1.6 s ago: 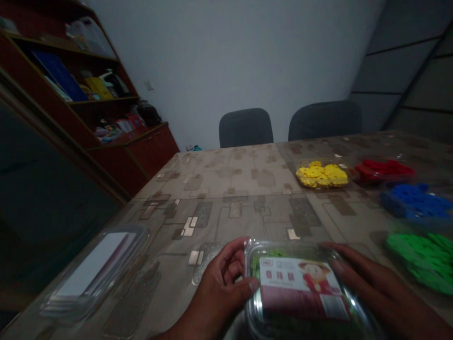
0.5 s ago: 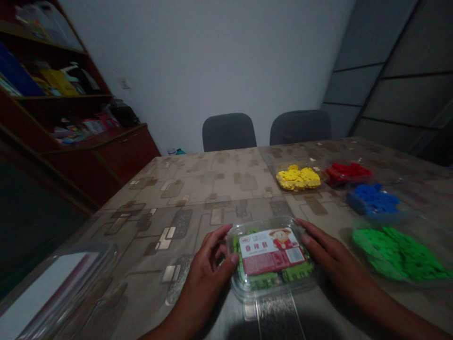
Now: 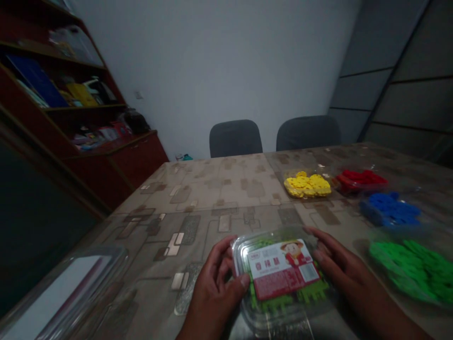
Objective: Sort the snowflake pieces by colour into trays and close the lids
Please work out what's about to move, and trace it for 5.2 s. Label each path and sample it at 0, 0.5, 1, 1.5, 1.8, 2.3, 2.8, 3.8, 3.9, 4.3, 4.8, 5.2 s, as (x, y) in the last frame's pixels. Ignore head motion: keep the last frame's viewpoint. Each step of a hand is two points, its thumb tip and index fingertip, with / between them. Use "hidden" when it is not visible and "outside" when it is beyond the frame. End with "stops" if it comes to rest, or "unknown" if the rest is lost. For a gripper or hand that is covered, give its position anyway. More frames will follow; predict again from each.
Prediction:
left hand: (248, 274)/(236, 242) (239, 266)/(231, 255) (238, 268)/(232, 258) (232, 254)/(230, 267) (230, 252)/(229, 271) (238, 255)/(232, 270) (241, 258)/(233, 272) (240, 259)/(235, 269) (241, 259)/(236, 270) (238, 255)/(233, 266) (240, 262)/(237, 276) (234, 256)/(234, 266)
right hand: (314, 248)/(302, 228) (316, 255)/(306, 231) (318, 256)/(312, 242) (318, 255)/(312, 243) (319, 256)/(310, 235) (317, 254)/(308, 229) (311, 242)/(295, 226) (313, 243)/(299, 225) (313, 245)/(299, 224) (303, 235)/(290, 221) (310, 248)/(294, 227) (308, 250)/(292, 229)

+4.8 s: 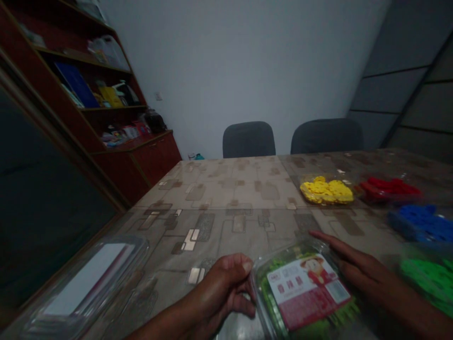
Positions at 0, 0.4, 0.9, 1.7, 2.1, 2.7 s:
clear lidded tray of light green pieces with a red and white label: (307, 291) (304, 293) (307, 297) stops
left hand: (257, 264)/(254, 278) (252, 258)/(251, 267) (261, 292)/(250, 262) (261, 287)/(257, 262) (261, 293)/(257, 259) (262, 299)/(255, 260)
right hand: (332, 257)/(313, 234) (330, 260)/(311, 236) (339, 282)/(319, 243) (331, 253)/(311, 238) stops

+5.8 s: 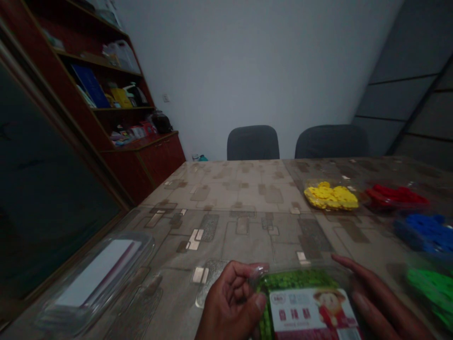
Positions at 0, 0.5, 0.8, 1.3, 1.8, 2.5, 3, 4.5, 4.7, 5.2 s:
clear lidded tray of light green pieces with a red and white label: (310, 311) (308, 309) (308, 309) (308, 313) (307, 316) (300, 313) (303, 300) (299, 288) (298, 282) (290, 278)
left hand: (264, 296)/(258, 283) (261, 291)/(246, 275) (259, 279)/(254, 267) (258, 284)/(259, 261) outside/(306, 319) outside (282, 323)/(301, 325) (280, 318)/(298, 313) (282, 316)/(298, 308) (283, 317)/(297, 308)

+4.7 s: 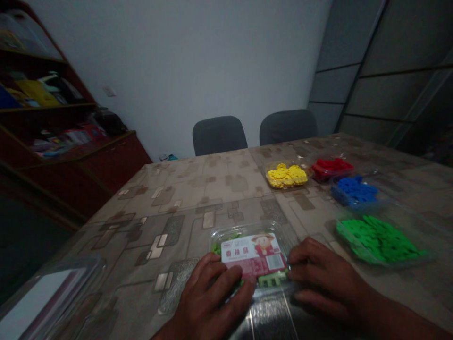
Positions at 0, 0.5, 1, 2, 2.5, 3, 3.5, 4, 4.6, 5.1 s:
clear lidded tray of light green pieces with a red and white label: (253, 260) (248, 257) (249, 262) (257, 275) (259, 277) (260, 274) (260, 277) (260, 281) stops
left hand: (238, 295)/(253, 282) (241, 294)/(254, 283) (208, 259)/(206, 234) (217, 245)/(219, 251) (221, 244)/(221, 250) (228, 313)/(216, 241) (220, 316)/(218, 251) (222, 311)/(219, 253) (216, 277)/(214, 273) (219, 301)/(214, 270)
right hand: (300, 297)/(291, 285) (287, 246)/(286, 256) (280, 255)/(283, 254) (277, 234)/(273, 250) (273, 230)/(267, 233) (273, 228)/(265, 233) (273, 229)/(265, 236) (273, 233)/(264, 241) (277, 234)/(263, 236) (276, 231)/(267, 236)

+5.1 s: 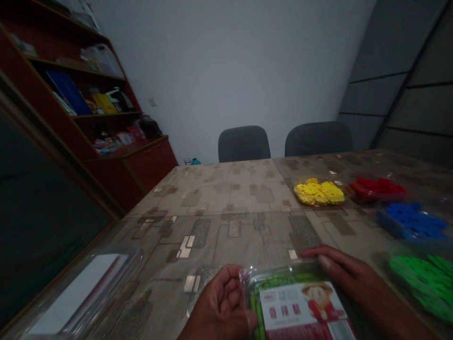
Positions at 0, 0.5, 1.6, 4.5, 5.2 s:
clear lidded tray of light green pieces with a red and white label: (301, 311) (301, 308) (297, 295) (307, 297) (300, 309)
left hand: (256, 321)/(245, 284) (255, 295)/(247, 267) outside (264, 301)/(262, 270) unknown
right hand: (315, 254)/(300, 257) (306, 250)/(295, 254) (305, 243)/(294, 243) (312, 267)/(296, 239) (282, 279)/(271, 272)

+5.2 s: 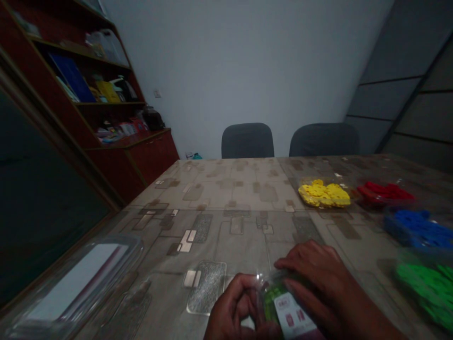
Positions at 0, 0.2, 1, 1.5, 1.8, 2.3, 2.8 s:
clear lidded tray of light green pieces with a red and white label: (304, 312) (310, 312) (312, 314) (317, 319) (319, 321) (318, 322) (314, 321)
right hand: (287, 280)/(274, 272) (301, 272)/(291, 271) (306, 257)/(295, 263) (311, 261)/(299, 270) (312, 262)/(302, 272) (313, 262)/(307, 281) (327, 313)/(302, 268)

